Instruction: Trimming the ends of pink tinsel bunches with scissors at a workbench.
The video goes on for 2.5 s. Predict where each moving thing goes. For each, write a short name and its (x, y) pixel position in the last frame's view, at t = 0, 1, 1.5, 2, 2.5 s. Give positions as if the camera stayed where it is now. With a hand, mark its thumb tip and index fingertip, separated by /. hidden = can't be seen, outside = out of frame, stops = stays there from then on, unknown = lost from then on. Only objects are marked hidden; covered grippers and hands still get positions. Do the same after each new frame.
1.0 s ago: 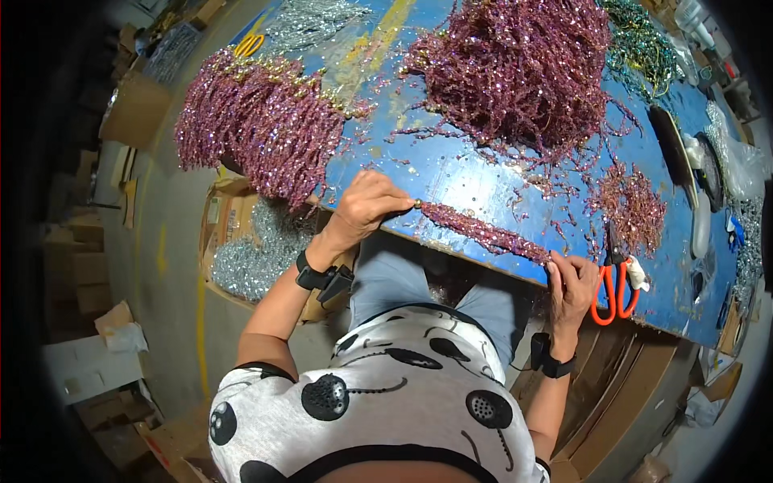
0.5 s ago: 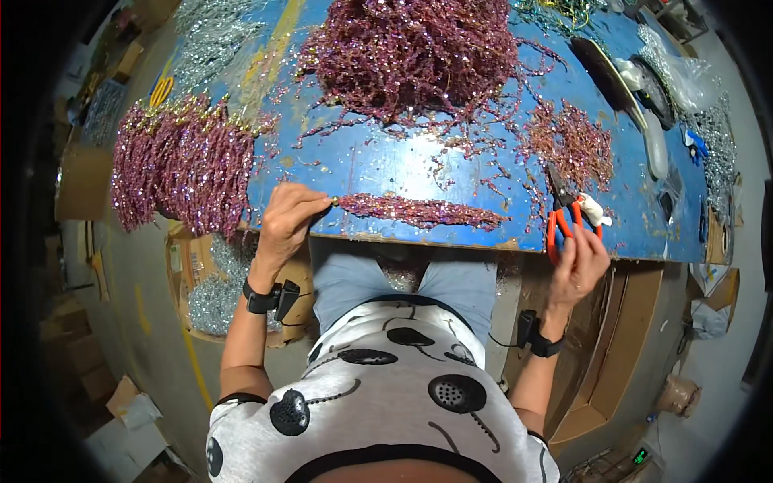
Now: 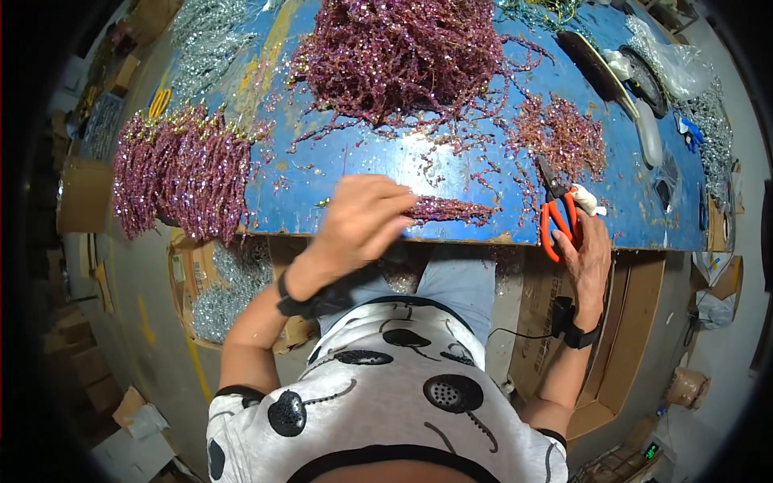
pink tinsel bunch: (415, 209) (417, 211) (417, 225) (416, 229) (412, 232)
orange-handled scissors: (557, 213) (480, 282) stops
left hand: (406, 224)/(412, 201) (468, 213)/(462, 219) (470, 234)/(452, 246) stops
right hand: (559, 234)/(580, 212) (449, 326)/(488, 258) (451, 314)/(477, 268) (461, 295)/(473, 276) (459, 302)/(473, 276)

